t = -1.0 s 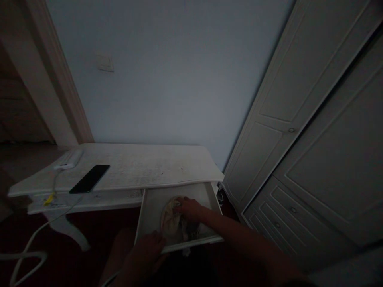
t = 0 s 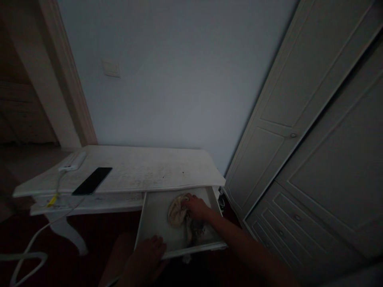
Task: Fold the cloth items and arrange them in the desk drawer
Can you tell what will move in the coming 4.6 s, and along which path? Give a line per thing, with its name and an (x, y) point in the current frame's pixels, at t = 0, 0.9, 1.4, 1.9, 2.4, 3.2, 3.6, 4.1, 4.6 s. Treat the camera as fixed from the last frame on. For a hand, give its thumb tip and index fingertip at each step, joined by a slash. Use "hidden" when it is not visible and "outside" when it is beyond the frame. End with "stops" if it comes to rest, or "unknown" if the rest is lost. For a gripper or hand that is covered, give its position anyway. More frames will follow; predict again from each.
beige patterned cloth: (183, 215) (184, 211) (160, 223) (184, 220) (164, 223) (179, 208) (163, 216) (159, 215) (165, 230)
right hand: (187, 214)/(180, 206) (188, 211)/(182, 202) (154, 227)/(150, 217) (187, 222)/(178, 212) (154, 237)/(148, 226) (175, 201)/(174, 192) (148, 220)/(149, 204) (151, 206)/(153, 197) (163, 240)/(156, 230)

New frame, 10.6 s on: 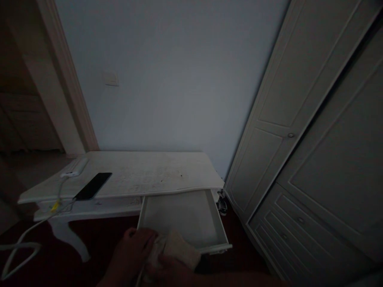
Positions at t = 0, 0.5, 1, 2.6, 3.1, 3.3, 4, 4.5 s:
beige patterned cloth: (172, 253) (184, 251) (207, 248) (197, 219) (194, 220) (192, 220) (186, 220) (188, 222)
right hand: outside outside/(167, 281) (194, 271)/(191, 263) unknown

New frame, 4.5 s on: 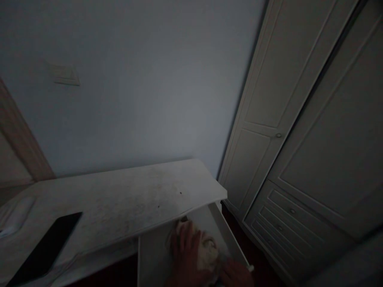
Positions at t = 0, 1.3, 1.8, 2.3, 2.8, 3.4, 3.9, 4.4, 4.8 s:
beige patterned cloth: (197, 250) (215, 247) (206, 228) (213, 245) (172, 258) (203, 251) (167, 275) (197, 246) (174, 259)
left hand: (209, 277)/(200, 236) (219, 275)/(217, 240) (203, 228)/(198, 210) (219, 265)/(219, 242) (165, 258)/(170, 228) (216, 278)/(219, 256) (164, 270)/(170, 242) (215, 272)/(211, 248) (173, 263)/(177, 242)

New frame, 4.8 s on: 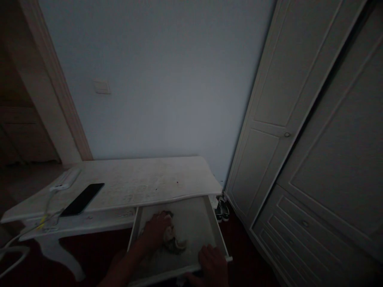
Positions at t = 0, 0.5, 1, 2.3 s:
beige patterned cloth: (165, 235) (177, 249) (159, 221) (168, 218)
left hand: (163, 237)/(170, 223) (176, 259)/(185, 244) (159, 216)/(163, 204) (174, 218)/(173, 204)
right hand: (186, 277)/(197, 257) (186, 274)/(197, 256) (196, 253)/(199, 255) (187, 278)/(197, 256)

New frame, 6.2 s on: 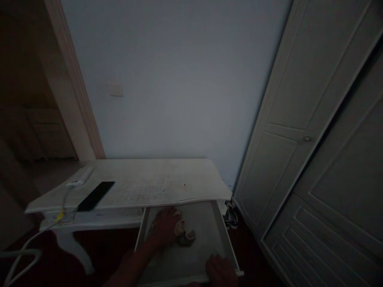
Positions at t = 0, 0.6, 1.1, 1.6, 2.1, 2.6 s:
beige patterned cloth: hidden (196, 240) (170, 224) (171, 231) (192, 242) (163, 238)
right hand: (194, 278)/(205, 263) (195, 277)/(205, 262) (192, 283)/(204, 263) (197, 270)/(205, 262) (199, 269)/(206, 262) (193, 286)/(205, 263)

